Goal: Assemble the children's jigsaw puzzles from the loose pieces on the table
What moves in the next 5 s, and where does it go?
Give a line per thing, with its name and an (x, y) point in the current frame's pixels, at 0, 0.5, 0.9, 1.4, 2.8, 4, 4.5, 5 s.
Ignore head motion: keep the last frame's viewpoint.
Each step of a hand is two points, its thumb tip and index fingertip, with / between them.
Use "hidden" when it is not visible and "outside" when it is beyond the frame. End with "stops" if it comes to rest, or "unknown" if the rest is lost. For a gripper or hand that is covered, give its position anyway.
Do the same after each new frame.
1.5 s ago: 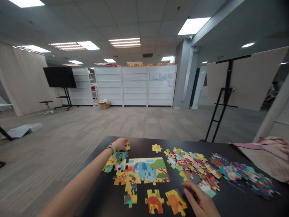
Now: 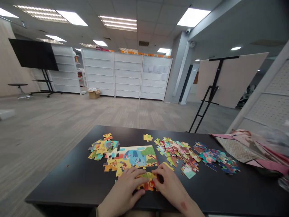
orange and yellow lion body puzzle piece: (168, 166) (169, 177) (178, 200) (169, 199) (164, 193) (168, 184) (167, 172) hidden
red lion mane puzzle piece: (144, 184) (147, 185) (153, 183) (153, 182) (152, 184) (149, 177) (148, 177) (152, 177)
yellow puzzle piece with grass and orange patch: (151, 180) (155, 182) (161, 177) (159, 176) (157, 175) (157, 176) (158, 168) (154, 167)
left hand: (143, 191)/(151, 186) (142, 194)/(154, 191) (150, 191)/(159, 187) (148, 192)/(157, 186) (146, 189)/(157, 182) (142, 181)/(151, 177) (137, 182)/(149, 176) (152, 185)/(157, 174)
right hand: (155, 178)/(151, 174) (177, 185)/(169, 176) (189, 215)/(175, 201) outside/(169, 198) (169, 206)/(161, 186) (168, 190)/(161, 171) (165, 177)/(161, 167) (162, 173)/(159, 162)

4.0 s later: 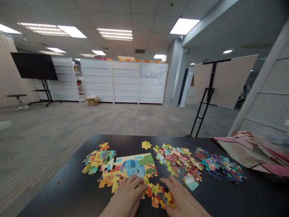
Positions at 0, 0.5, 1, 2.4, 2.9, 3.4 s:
orange and yellow lion body puzzle piece: (169, 199) (167, 184) hidden hidden (153, 192) (153, 192)
red lion mane puzzle piece: (148, 192) (147, 191) (150, 191) (141, 184) stops
yellow puzzle piece with grass and orange patch: (157, 190) (158, 180) (153, 180) (151, 176) stops
left hand: (140, 197)/(150, 191) (135, 198)/(148, 190) (151, 202)/(156, 188) (131, 190)/(138, 175) (123, 155)/(126, 149) (112, 140)/(110, 140)
right hand: (169, 206)/(160, 183) (165, 190)/(161, 179) (162, 186)/(158, 173) unknown

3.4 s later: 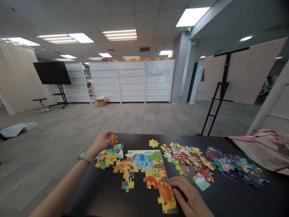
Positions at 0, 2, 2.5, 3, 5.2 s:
orange lion face puzzle piece: (114, 140) hidden (150, 184) stops
blue and yellow puzzle piece: hidden (106, 160) (81, 170) stops
yellow patterned puzzle piece: hidden hidden (104, 159) (105, 156) (140, 180)
left hand: (120, 139)/(118, 139) (109, 166)/(113, 155) (87, 172)/(89, 166) (108, 159)/(108, 152) (144, 193)/(143, 181)

